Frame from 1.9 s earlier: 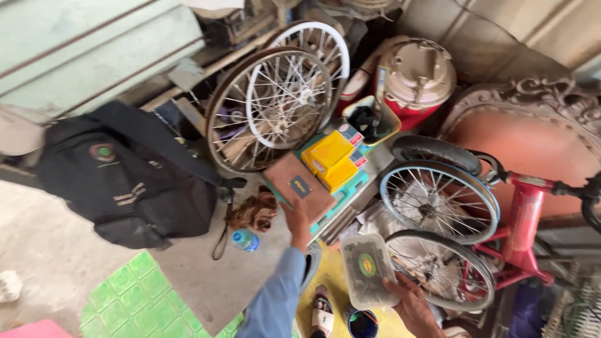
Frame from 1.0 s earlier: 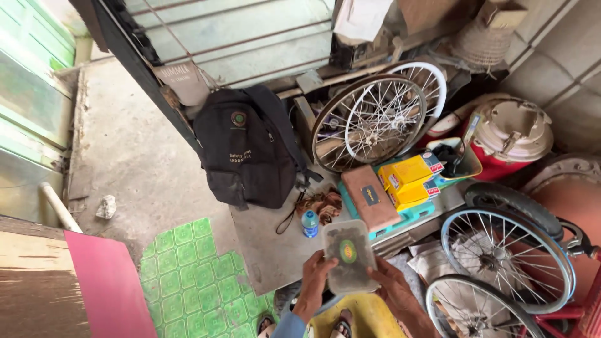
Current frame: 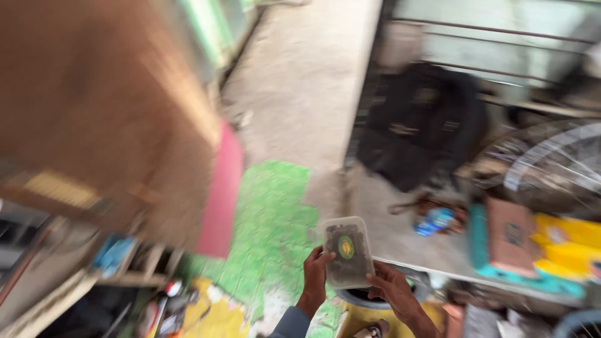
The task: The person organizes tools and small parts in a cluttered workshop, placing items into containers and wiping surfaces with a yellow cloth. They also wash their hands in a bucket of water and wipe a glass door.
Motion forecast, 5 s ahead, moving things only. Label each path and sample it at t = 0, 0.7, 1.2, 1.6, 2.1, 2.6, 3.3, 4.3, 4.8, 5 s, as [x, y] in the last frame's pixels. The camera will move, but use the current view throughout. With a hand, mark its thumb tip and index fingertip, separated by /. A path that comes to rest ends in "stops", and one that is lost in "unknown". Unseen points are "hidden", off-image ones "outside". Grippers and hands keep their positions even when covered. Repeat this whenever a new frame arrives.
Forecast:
clear plastic container with green oval label: [347, 252] [181, 303] [185, 285] [159, 279] [156, 260] [163, 219] [172, 175] [173, 171] [167, 173] [166, 170]
green and brown wooden door: [108, 131] [108, 131] [128, 120] [156, 111] [222, 127] [246, 129] stops
left hand: [332, 254]/[333, 245] [161, 322]/[165, 315] [140, 254]/[114, 255] [139, 230]/[110, 227] [153, 237]/[144, 221] [109, 253]/[107, 240] [103, 235]/[98, 231] [119, 209]/[116, 207] stops
right hand: [369, 277]/[364, 263] [196, 312]/[201, 303] [187, 289]/[197, 278] [178, 281]/[179, 281] [168, 259]/[169, 262] [169, 223]/[173, 223] [179, 169]/[181, 171] [170, 163]/[178, 163] [163, 163]/[169, 166] [161, 163]/[168, 161]

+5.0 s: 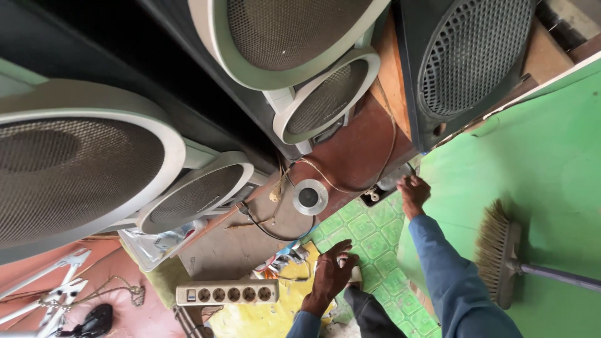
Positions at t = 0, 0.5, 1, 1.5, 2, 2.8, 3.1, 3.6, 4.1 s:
left hand: [355, 257]/[349, 240] [349, 258]/[345, 241] [350, 271]/[343, 254] [304, 331]/[293, 312] outside outside outside outside outside
right hand: [401, 171]/[405, 168] [390, 193]/[385, 189] [374, 192]/[372, 175] [358, 241]/[358, 242] outside outside outside outside outside

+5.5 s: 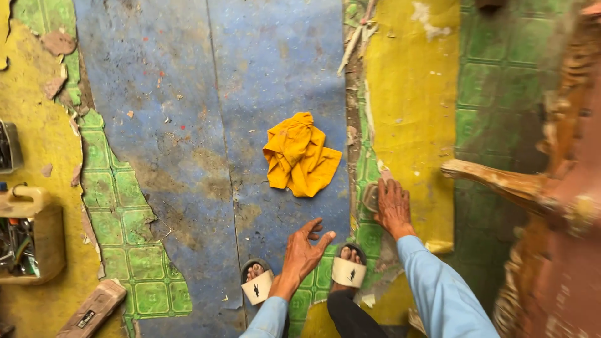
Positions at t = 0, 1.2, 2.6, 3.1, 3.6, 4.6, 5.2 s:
small translucent lidded parts box: [374, 197] [253, 242] outside outside outside outside outside
yellow cloth: [300, 155] [296, 158] [34, 312] outside outside [33, 294] [59, 265]
left hand: [333, 234]/[317, 218] [243, 243]/[240, 223] outside outside outside outside outside
right hand: [375, 214]/[380, 176] [295, 182]/[287, 150] outside outside outside outside outside/[23, 271]

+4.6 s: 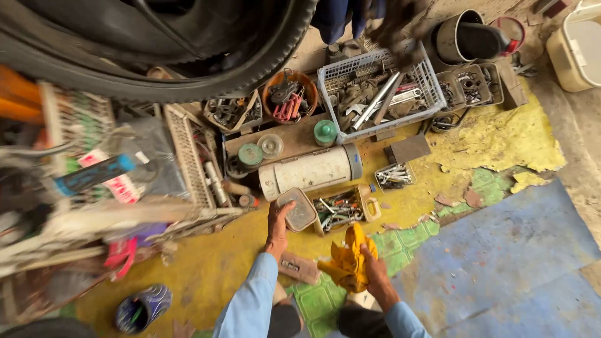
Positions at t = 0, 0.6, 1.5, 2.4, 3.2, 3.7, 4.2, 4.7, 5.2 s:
small translucent lidded parts box: [296, 209] [304, 144] [295, 132] [297, 138] stops
yellow cloth: [348, 260] [332, 232] [325, 221] [315, 232] [314, 237] [315, 231] [317, 253] [314, 257] [314, 257]
flat brown tool case with black label: [297, 268] [297, 268] [297, 268] [297, 268] [287, 263] [270, 226] [279, 214] stops
left hand: [292, 203]/[289, 198] [301, 140]/[298, 137] [293, 132]/[277, 123] [320, 202]/[320, 202] [273, 275]/[277, 249] [266, 247]/[255, 228] [274, 232]/[264, 205] stops
right hand: [363, 245]/[355, 247] [341, 224]/[335, 225] [331, 210]/[324, 215] [321, 222]/[314, 227] [313, 221]/[316, 235] [323, 211]/[316, 219] [324, 234]/[332, 245] [349, 223]/[345, 226] [344, 219]/[340, 220]

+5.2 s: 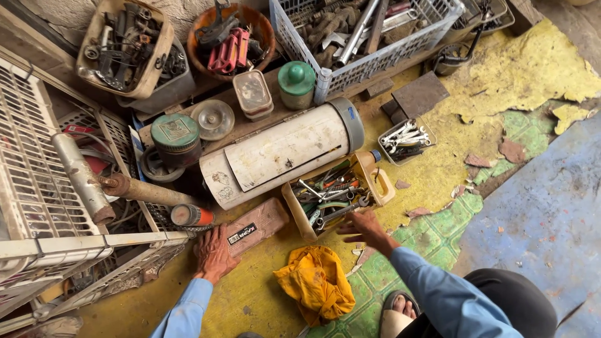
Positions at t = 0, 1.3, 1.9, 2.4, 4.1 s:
flat brown tool case with black label: [249, 230] [244, 231] [225, 235] [207, 248] [207, 248]
small clear tray of wrenches: [406, 141] [408, 147] [422, 154] [369, 170] [243, 227]
left hand: [241, 261]/[223, 222] [226, 259]/[210, 237] [290, 206]/[284, 196] [275, 196]/[272, 198] [227, 241]/[231, 236]
right hand: [347, 213]/[342, 217] [414, 156]/[413, 156] [433, 173]/[431, 159] [394, 169]/[385, 165] [315, 274]/[305, 244]

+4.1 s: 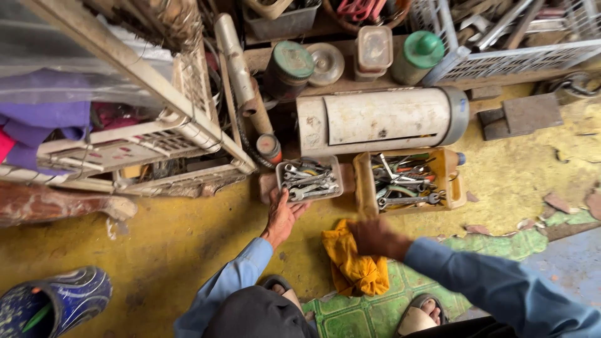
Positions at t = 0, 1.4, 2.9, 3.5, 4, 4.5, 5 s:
yellow cloth: [355, 261] [385, 169] [384, 181] [419, 218] [409, 218] [391, 213] [346, 178]
small clear tray of wrenches: [309, 178] [325, 179] stops
left hand: [285, 187]/[288, 184] [318, 135]/[300, 116] [331, 152]/[310, 125] [339, 167]/[324, 137] [333, 165]/[317, 131] [338, 169]/[326, 140] [334, 161]/[342, 153]
right hand: [352, 250]/[352, 218] [389, 136]/[390, 106] [387, 141]/[394, 132] [440, 201]/[450, 202] [436, 202]/[434, 209] [413, 185]/[397, 185] [338, 191]/[377, 145]

